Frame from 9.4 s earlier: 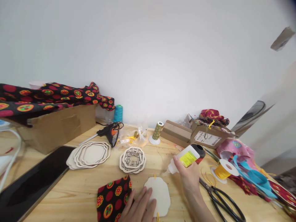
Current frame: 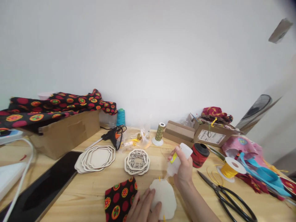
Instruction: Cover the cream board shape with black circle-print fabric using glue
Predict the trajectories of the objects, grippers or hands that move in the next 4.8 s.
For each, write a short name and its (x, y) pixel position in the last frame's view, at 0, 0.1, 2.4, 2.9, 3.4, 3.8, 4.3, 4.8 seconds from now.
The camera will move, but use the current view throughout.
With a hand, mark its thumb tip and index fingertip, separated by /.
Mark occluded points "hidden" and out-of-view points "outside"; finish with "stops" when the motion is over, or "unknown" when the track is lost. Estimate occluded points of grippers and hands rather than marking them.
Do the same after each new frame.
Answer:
white glue bottle with yellow label: (179, 160) (178, 159) (178, 160) (178, 159) (177, 162) (174, 160) stops
left hand: (156, 216)/(158, 204) (156, 214)/(157, 204) (75, 170)/(60, 154) (142, 203)/(146, 191) (157, 213)/(163, 199) (165, 221)/(161, 202) (160, 209)/(160, 202) (160, 210)/(160, 202)
right hand: (176, 146)/(178, 150) (176, 146)/(177, 150) (177, 146)/(176, 152) (182, 145)/(177, 147) (172, 150)/(172, 154) (170, 148)/(170, 154) (172, 143)/(172, 150) (170, 145)/(171, 152)

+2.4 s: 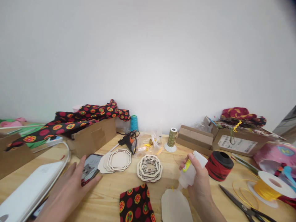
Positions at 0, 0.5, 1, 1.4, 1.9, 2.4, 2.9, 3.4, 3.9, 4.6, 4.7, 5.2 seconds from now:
white glue bottle with yellow label: (191, 170) (192, 168) (189, 172) (186, 169) (186, 167) (185, 167) (184, 168) (183, 168) stops
left hand: (97, 170)/(86, 155) (154, 211)/(158, 199) outside/(177, 211) outside/(175, 214) outside/(173, 215) outside/(173, 214) outside/(173, 214) outside/(173, 214) outside/(174, 214) outside/(175, 213) outside/(175, 213) outside/(175, 213)
right hand: (189, 153)/(189, 160) (195, 153)/(190, 154) (183, 158)/(184, 162) (181, 155)/(182, 161) (184, 150)/(185, 157) (181, 152)/(183, 160) (180, 153)/(181, 161) (177, 155)/(178, 160) (173, 159)/(175, 163) stops

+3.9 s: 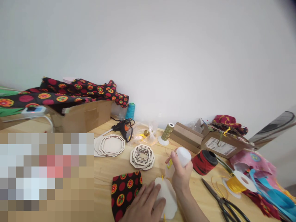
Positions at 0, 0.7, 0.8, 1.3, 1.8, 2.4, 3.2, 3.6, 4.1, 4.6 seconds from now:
white glue bottle with yellow label: (177, 162) (179, 162) (178, 162) (178, 162) (180, 162) (181, 162) (184, 162) (180, 162) stops
left hand: (162, 210)/(162, 199) (164, 216)/(163, 199) (163, 215)/(163, 198) (162, 214)/(163, 199) (162, 213)/(163, 199) (159, 215)/(162, 200) stops
right hand: (171, 151)/(171, 155) (172, 151)/(173, 157) (172, 151)/(172, 157) (173, 150)/(173, 156) (174, 151)/(174, 156) (175, 152)/(175, 158) (179, 150)/(179, 153) (177, 151)/(176, 155) stops

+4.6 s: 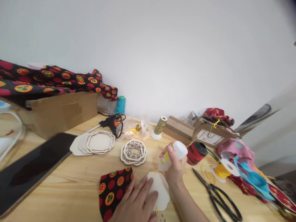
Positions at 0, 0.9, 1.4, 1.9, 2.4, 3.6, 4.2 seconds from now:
white glue bottle with yellow label: (173, 156) (168, 157) (164, 159) (170, 152) (173, 152) (173, 152) (170, 153)
cream board shape with yellow cord: (156, 191) (157, 192) (155, 192) (156, 193) (160, 183) stops
left hand: (152, 211)/(155, 193) (154, 212)/(156, 194) (159, 215)/(155, 202) (159, 214)/(155, 201) (165, 209)/(160, 190) stops
right hand: (168, 147)/(167, 149) (163, 148)/(162, 150) (160, 150)/(160, 151) (170, 141)/(168, 146) (170, 142)/(169, 145) (171, 142)/(171, 144) (168, 143)/(167, 144)

